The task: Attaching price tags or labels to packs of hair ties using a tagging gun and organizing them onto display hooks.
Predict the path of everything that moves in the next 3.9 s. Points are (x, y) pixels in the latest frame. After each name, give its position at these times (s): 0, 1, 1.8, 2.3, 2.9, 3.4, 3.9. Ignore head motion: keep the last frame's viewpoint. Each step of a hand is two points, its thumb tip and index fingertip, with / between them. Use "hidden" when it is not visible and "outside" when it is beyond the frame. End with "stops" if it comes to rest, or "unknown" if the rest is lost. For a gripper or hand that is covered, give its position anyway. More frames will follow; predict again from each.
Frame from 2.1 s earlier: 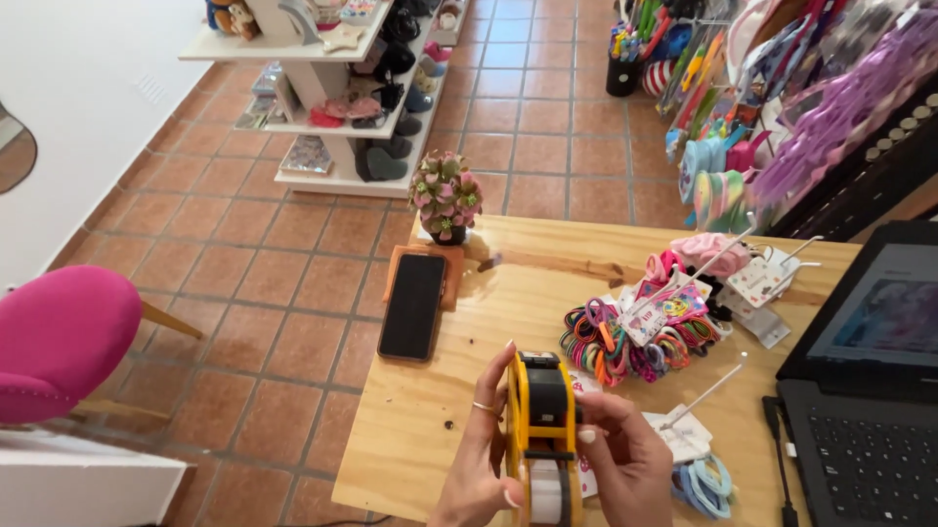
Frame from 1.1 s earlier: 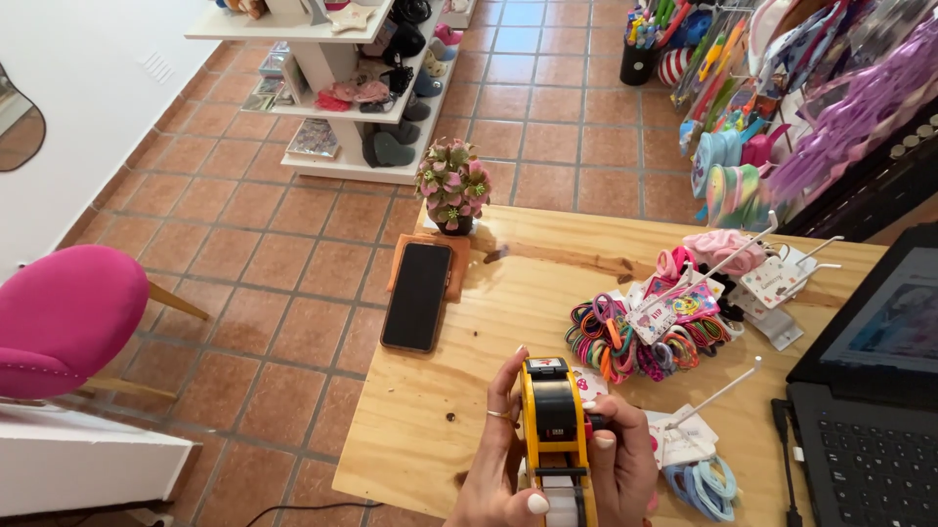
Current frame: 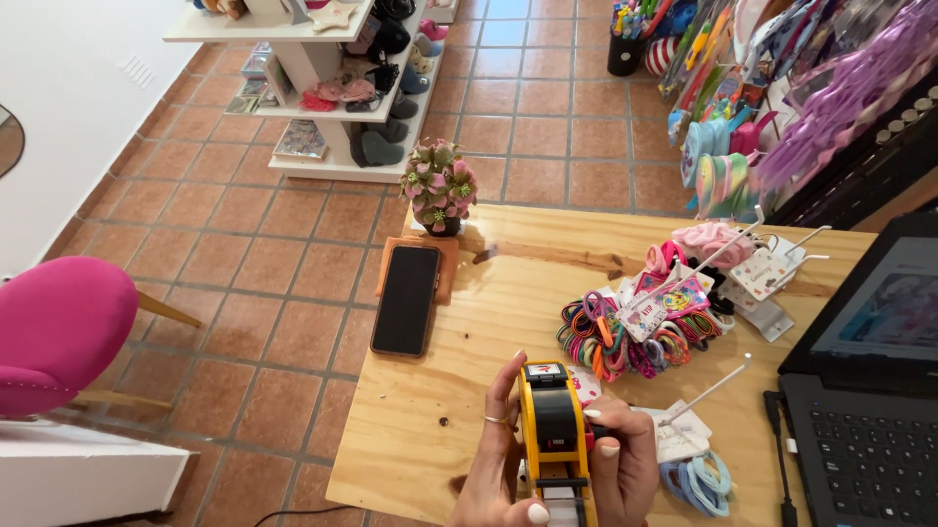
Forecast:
yellow price tagging gun: (554, 439) (561, 437) (565, 436) (566, 440) (576, 443) (564, 442) (577, 445)
left hand: (546, 499)/(521, 353) (554, 493)/(531, 351) (557, 490)/(533, 349) (560, 497)/(533, 353) (567, 503)/(545, 353) (555, 499)/(529, 357) (578, 497)/(544, 362)
right hand: (610, 442)/(591, 422) (619, 436)/(598, 423) (625, 427)/(606, 426) (629, 436)/(601, 423) (643, 440)/(617, 430) (632, 427)/(603, 428) (638, 432)/(614, 430)

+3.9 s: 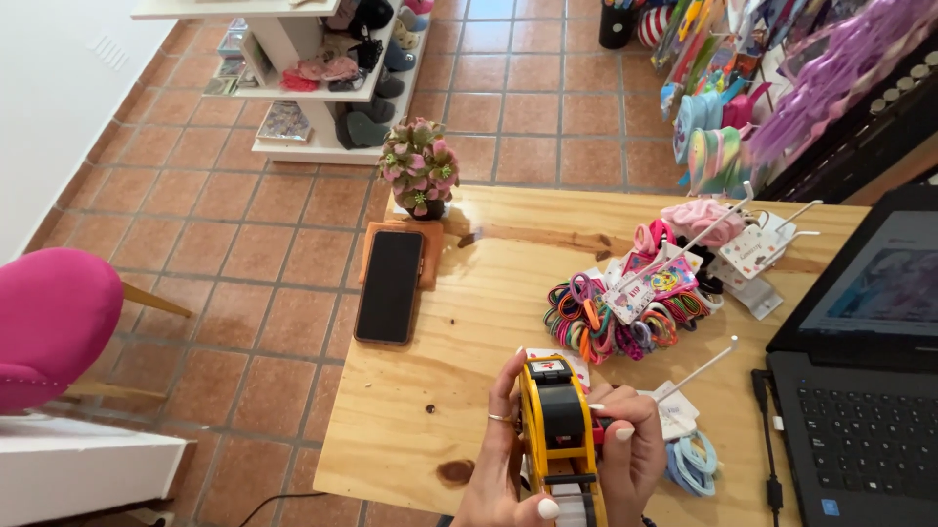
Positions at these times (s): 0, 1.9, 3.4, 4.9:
yellow price tagging gun: (558, 436) (470, 421) (462, 370) (470, 361)
pink hair tie pack with round logo card: hidden (608, 441) (608, 441) (632, 409)
left hand: (555, 495)/(525, 351) (412, 338)/(444, 336) (473, 408)/(452, 346) (535, 429)/(530, 422)

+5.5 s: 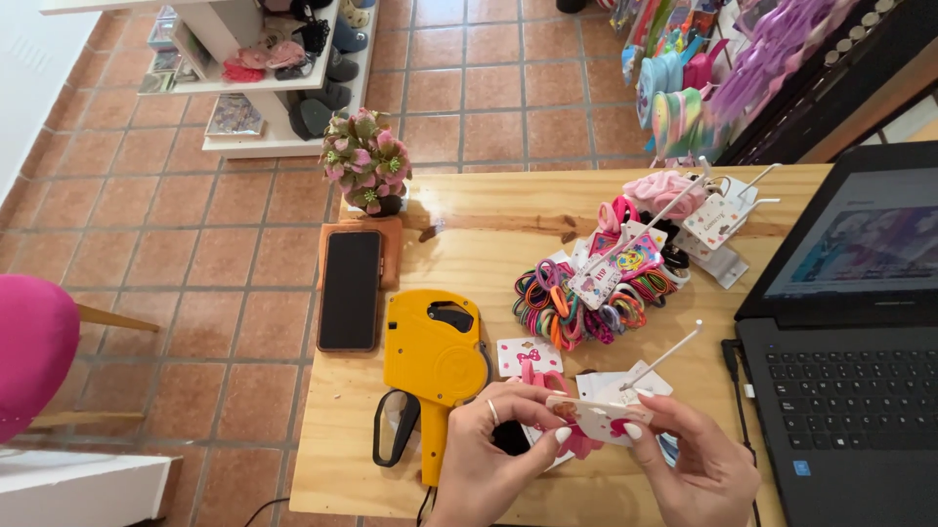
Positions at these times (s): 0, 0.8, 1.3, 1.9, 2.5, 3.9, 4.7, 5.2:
pink hair tie pack with round logo card: (592, 426) (593, 454) (581, 470) (575, 482) (553, 421) (559, 445) stops
blue hair tie pack: (646, 403) (646, 403) (646, 403) (646, 403) (637, 410) (625, 457) (563, 395) (525, 398)
left hand: (565, 431)/(559, 428) (580, 453)/(567, 399) (572, 455)/(568, 456) (565, 467)/(555, 471) (529, 405)/(508, 365) (583, 417)/(594, 407) (510, 369)/(520, 367) (484, 378)/(493, 382)
right hand: (631, 426)/(648, 398) (636, 445)/(668, 419) (620, 469)/(647, 446) (645, 470)/(656, 435) (607, 429)/(661, 366) (659, 458)/(572, 439) (580, 470)/(564, 459) (656, 420)/(683, 360)

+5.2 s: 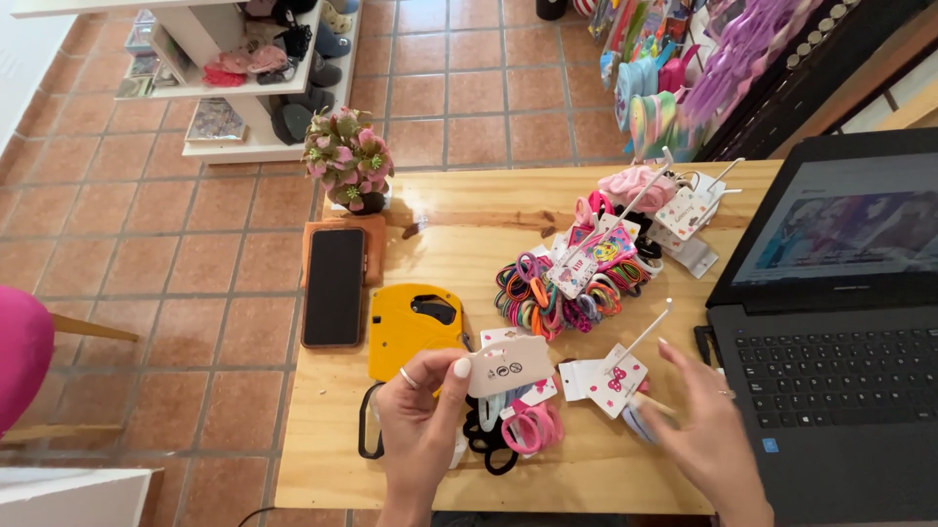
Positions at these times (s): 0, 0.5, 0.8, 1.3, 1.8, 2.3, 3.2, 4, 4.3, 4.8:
pink hair tie pack with round logo card: (532, 414) (532, 414) (532, 414) (532, 414) (532, 414) (532, 414) (532, 414) (532, 414) (566, 411) (500, 355)
blue hair tie pack: (506, 382) (514, 391) (519, 405) (510, 415) (505, 406) (511, 439) (531, 471) (520, 431) (545, 438) (449, 374)
pastel multicolor hair tie pack: (629, 397) (634, 391) (658, 392) (790, 405) (648, 412) (613, 396) (760, 450) (720, 478) (717, 467) (721, 449)
left hand: (465, 364)/(475, 368) (477, 371)/(486, 376) (490, 379)/(498, 381) (498, 385)/(502, 374) (488, 377)/(489, 364) (477, 377)/(483, 363) (520, 465)/(520, 451) (530, 400)/(523, 405) (554, 409)/(553, 396) (421, 345)/(433, 330)
right hand: (634, 405)/(659, 347) (605, 416)/(651, 344) (642, 412)/(657, 352) (865, 420)/(786, 340) (724, 361)/(605, 347) (680, 347)/(570, 331) (798, 472)/(775, 479) (753, 442)/(755, 430) (754, 423)/(761, 413) (767, 409)/(780, 400)

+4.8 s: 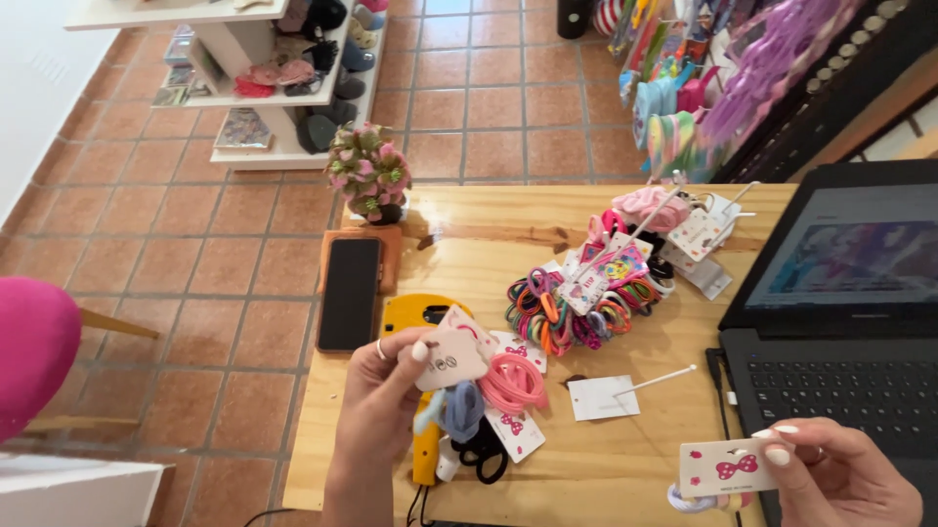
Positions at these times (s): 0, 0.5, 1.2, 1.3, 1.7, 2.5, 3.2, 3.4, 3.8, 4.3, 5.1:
pink hair tie pack with round logo card: (498, 366) (479, 363) (504, 367) (507, 369) (523, 373) (756, 426) (700, 400) (674, 393) (657, 377) (652, 371) (653, 391)
blue hair tie pack: (453, 384) (437, 375) (454, 394) (456, 396) (483, 408) (684, 415) (666, 418) (650, 413) (640, 404) (646, 407) (645, 411)
pastel multicolor hair tie pack: (723, 474) (706, 482) (712, 470) (714, 468) (723, 481) outside (780, 514) (753, 500) outside stops
left hand: (427, 354)/(440, 340) (406, 340)/(418, 326) (451, 363)/(437, 345) (451, 369)/(427, 345) (494, 373)/(484, 361) (700, 380)/(704, 372) (671, 385)/(669, 365) (651, 388)/(644, 361) (628, 377)/(625, 362) (622, 374)/(617, 364) (626, 385)/(629, 369)
right hand: (770, 436)/(784, 428) (758, 434)/(766, 427) (746, 435)/(758, 429) (748, 436)/(758, 429) (765, 438)/(777, 435) (807, 471)/(805, 456) (758, 436)/(750, 420) (718, 424)/(711, 406) (622, 446)/(664, 393) (649, 460)/(671, 413) (680, 465)/(690, 439)

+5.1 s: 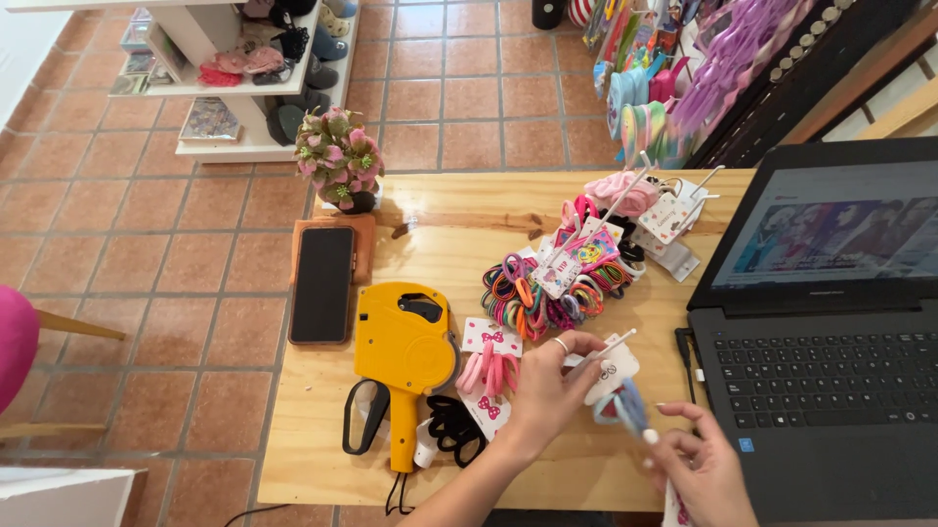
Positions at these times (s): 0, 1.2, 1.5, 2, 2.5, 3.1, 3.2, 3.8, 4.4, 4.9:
pink hair tie pack with round logo card: (621, 366) (594, 398) (594, 398) (594, 398) (594, 398) (594, 398) (594, 398) (594, 398) (594, 398) hidden
blue hair tie pack: (616, 386) (565, 410) stops
pastel multicolor hair tie pack: (677, 509) (601, 443) (663, 388) (645, 375) (645, 371) (591, 387) stops
pink hair tie pack with bow card: (490, 356) (490, 356) (490, 350) (497, 391) (482, 404) (486, 397) (484, 396) (666, 439) (641, 366) (645, 366)
black hair tie pack with bow card: (471, 420) (471, 420) (471, 420) (471, 420) (471, 420) (471, 420) (471, 420) (471, 420) (486, 453) (520, 451)
left hand: (598, 363)/(601, 348) (511, 428)/(513, 412) (502, 400)/(494, 345) (475, 388)/(482, 379) (459, 399)/(461, 374) (460, 402)/(462, 378) (463, 403)/(462, 381) (539, 490)/(549, 477) (486, 430)/(493, 388) (492, 428)/(496, 404)
right hand: (650, 439)/(660, 414) (625, 426)/(628, 408) (681, 353)/(682, 312) (653, 338)/(653, 300) (655, 335)/(650, 297) (640, 359)/(652, 320) (670, 365)/(678, 344) (688, 415)/(696, 410) (647, 329)/(636, 305) (647, 331)/(640, 299)

